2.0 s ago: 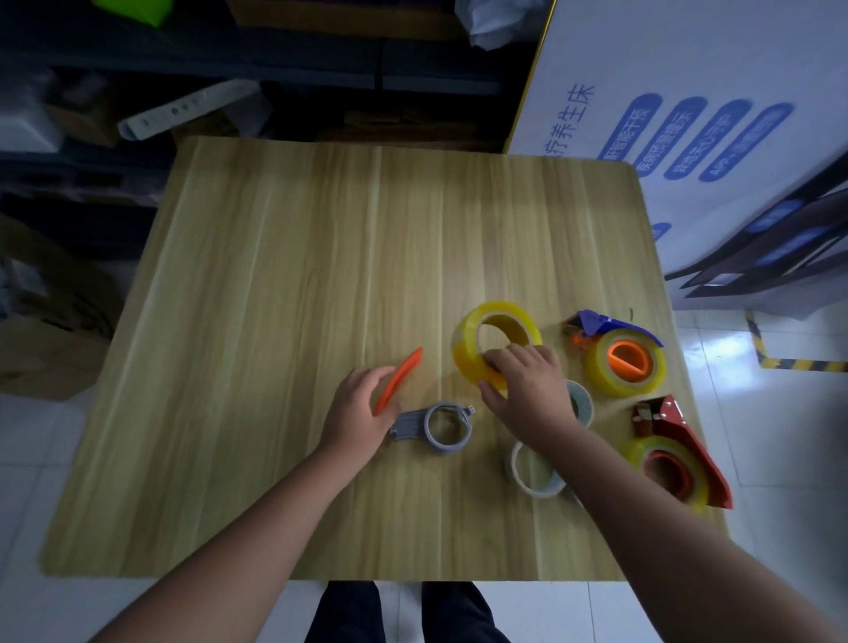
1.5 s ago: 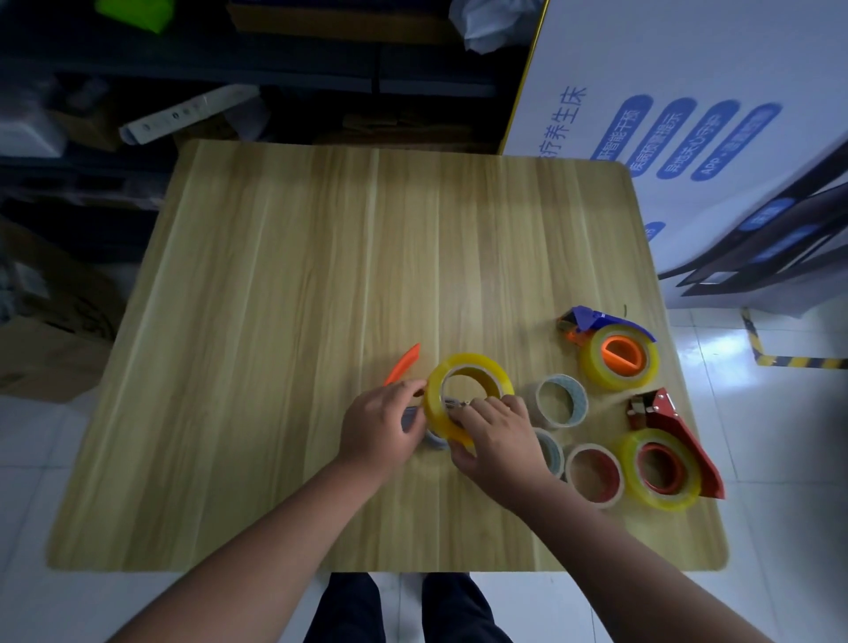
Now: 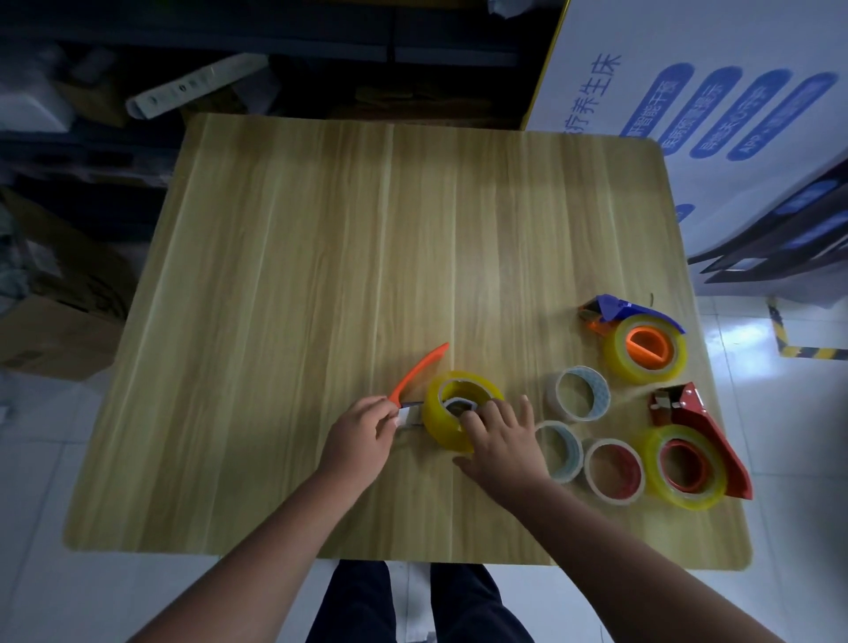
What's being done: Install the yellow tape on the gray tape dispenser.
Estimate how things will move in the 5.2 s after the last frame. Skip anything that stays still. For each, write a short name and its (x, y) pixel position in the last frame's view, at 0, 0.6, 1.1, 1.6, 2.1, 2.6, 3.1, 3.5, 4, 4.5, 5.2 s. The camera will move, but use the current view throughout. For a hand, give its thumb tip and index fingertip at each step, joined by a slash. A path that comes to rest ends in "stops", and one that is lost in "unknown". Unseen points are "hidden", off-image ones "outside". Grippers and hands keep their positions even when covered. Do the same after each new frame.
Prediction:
left hand: (393, 419)/(394, 419) (392, 435)/(395, 436) (392, 447)/(394, 440) (395, 439)/(379, 429) (393, 421)/(385, 401) (394, 430)/(380, 410) (396, 426)/(382, 414) (398, 429)/(382, 421) (397, 425)/(397, 418) (395, 419)/(394, 418) (386, 413)/(382, 418)
right hand: (463, 476)/(472, 428) (475, 467)/(450, 415) (429, 442)/(428, 424) (422, 427)/(431, 426) (426, 418)/(432, 422) (421, 421)/(418, 416) (419, 414)/(416, 410) (411, 414)/(415, 417) (405, 416)/(406, 416) (423, 454)/(414, 385) (423, 440)/(446, 369)

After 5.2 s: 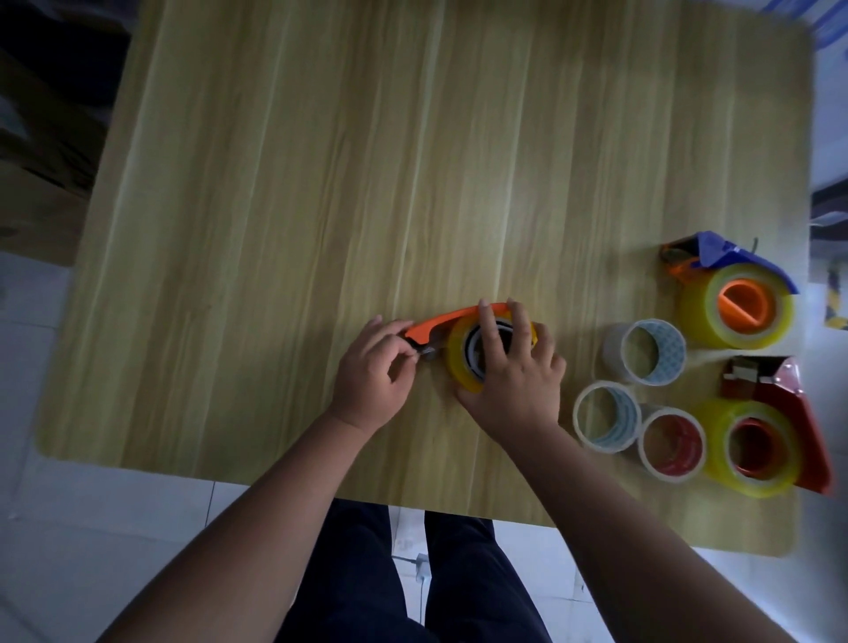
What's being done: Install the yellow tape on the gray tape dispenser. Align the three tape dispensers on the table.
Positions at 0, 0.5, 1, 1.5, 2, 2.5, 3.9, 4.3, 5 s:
yellow tape roll: (490, 350) (485, 350) (474, 352) (485, 351) (503, 351) (646, 263) (642, 281) stops
gray tape dispenser with orange handle: (444, 334) (441, 335) (430, 328) (441, 328) (463, 325) (614, 220) (609, 242) stops
empty tape core with blue dotted print: (647, 351) (647, 351) (647, 351) (647, 351) (647, 351) (647, 351) (629, 358) (537, 359) (480, 347)
empty tape core with pale blue lining: (606, 416) (606, 416) (606, 416) (606, 416) (606, 416) (606, 416) (591, 415) (486, 408) (440, 408)
empty tape core with red lining: (670, 443) (670, 443) (670, 443) (670, 443) (670, 443) (670, 443) (639, 443) (542, 432) (509, 412)
left hand: (411, 349)/(405, 354) (400, 354)/(398, 359) (387, 343)/(386, 344) (391, 344)/(392, 336) (441, 345)/(444, 293) (455, 371)/(467, 328) (580, 392)/(586, 376) (468, 384)/(474, 375) (461, 362)/(447, 337)
right hand: (451, 385)/(491, 304) (450, 385)/(497, 310) (452, 405)/(498, 312) (458, 400)/(494, 298) (483, 397)/(502, 294) (606, 296)/(682, 209) (634, 429)/(631, 382) (538, 415)/(524, 389) (634, 375)/(640, 339)

